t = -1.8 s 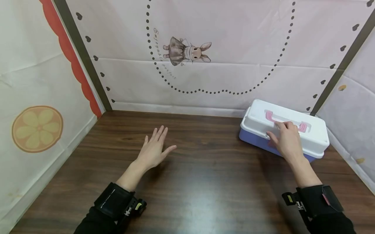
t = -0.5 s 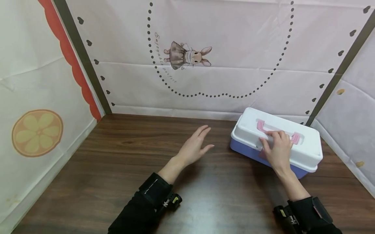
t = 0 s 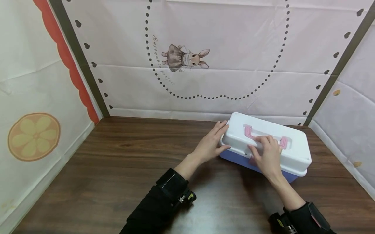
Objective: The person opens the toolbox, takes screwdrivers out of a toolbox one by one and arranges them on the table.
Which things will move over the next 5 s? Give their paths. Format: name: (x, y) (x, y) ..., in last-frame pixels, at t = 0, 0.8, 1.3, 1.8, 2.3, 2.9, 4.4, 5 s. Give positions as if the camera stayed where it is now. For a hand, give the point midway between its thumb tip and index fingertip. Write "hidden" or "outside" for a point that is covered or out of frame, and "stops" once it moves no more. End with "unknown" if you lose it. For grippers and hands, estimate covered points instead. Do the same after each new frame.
white and blue toolbox with pink handle: (265, 146) (246, 140) (232, 140) (231, 141) (230, 141) (221, 145) (215, 153) (215, 154)
left hand: (221, 136) (214, 145) (212, 153) (211, 143) (199, 123) (196, 135) (223, 169) (222, 171)
right hand: (243, 143) (231, 142) (229, 142) (239, 134) (242, 137) (237, 131) (228, 142) (230, 147)

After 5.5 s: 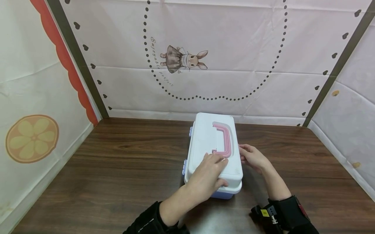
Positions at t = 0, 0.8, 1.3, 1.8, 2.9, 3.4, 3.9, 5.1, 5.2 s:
white and blue toolbox with pink handle: (213, 155) (212, 154) (212, 153) (209, 151) (207, 150) (205, 152) (197, 153) (192, 155) (191, 155)
left hand: (220, 172) (218, 169) (215, 164) (229, 171) (207, 153) (172, 143) (125, 162) (123, 165) (123, 156)
right hand: (230, 147) (234, 141) (228, 150) (225, 145) (229, 156) (227, 160) stops

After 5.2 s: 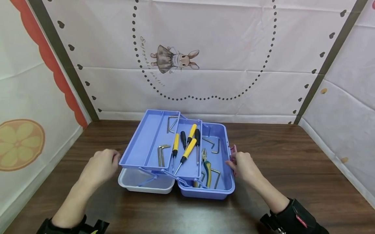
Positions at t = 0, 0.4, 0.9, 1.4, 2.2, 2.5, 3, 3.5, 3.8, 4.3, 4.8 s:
yellow-handled screwdriver: (187, 153) (187, 153) (187, 153) (187, 153) (187, 153) (184, 156) (184, 156) (191, 143) (209, 127) (251, 127) (279, 144)
left hand: (113, 159) (127, 138) stops
right hand: (219, 162) (219, 162) (219, 161) (217, 157) (182, 144) (182, 143) (183, 143) (186, 131) (202, 115) (240, 114) (265, 131)

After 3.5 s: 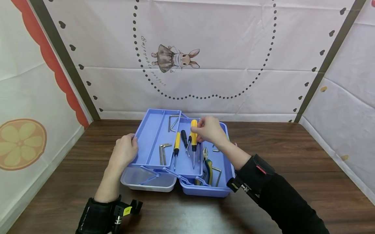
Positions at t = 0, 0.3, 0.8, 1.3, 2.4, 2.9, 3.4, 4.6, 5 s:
yellow-handled screwdriver: (194, 140) (210, 124) (252, 123) (279, 141) (295, 166) stops
right hand: (187, 130) (203, 114) (241, 113) (266, 129) (283, 155) (279, 151) (255, 135) (179, 128) (175, 133)

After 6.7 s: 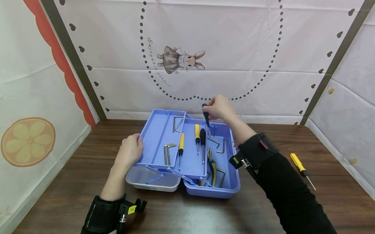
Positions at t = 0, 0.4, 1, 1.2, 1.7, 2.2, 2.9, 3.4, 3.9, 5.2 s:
short black-handled screwdriver: (207, 118) (242, 117) (277, 137) (285, 147) (292, 166) (294, 169) (291, 167) stops
right hand: (198, 109) (231, 108) (264, 128) (271, 138) (277, 155) (277, 158) (276, 142) (242, 117) (200, 125) (189, 132)

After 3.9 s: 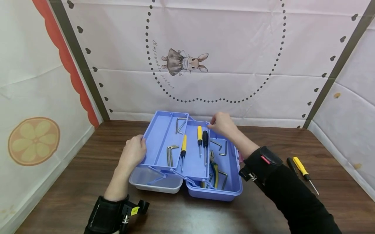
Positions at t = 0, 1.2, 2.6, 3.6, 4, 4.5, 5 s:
yellow-handled screwdriver: (200, 139) (200, 139) (214, 117) (271, 146) (281, 159) (285, 166) (284, 168)
right hand: (202, 126) (191, 133) (206, 115) (260, 140) (271, 153) (275, 160) (275, 162)

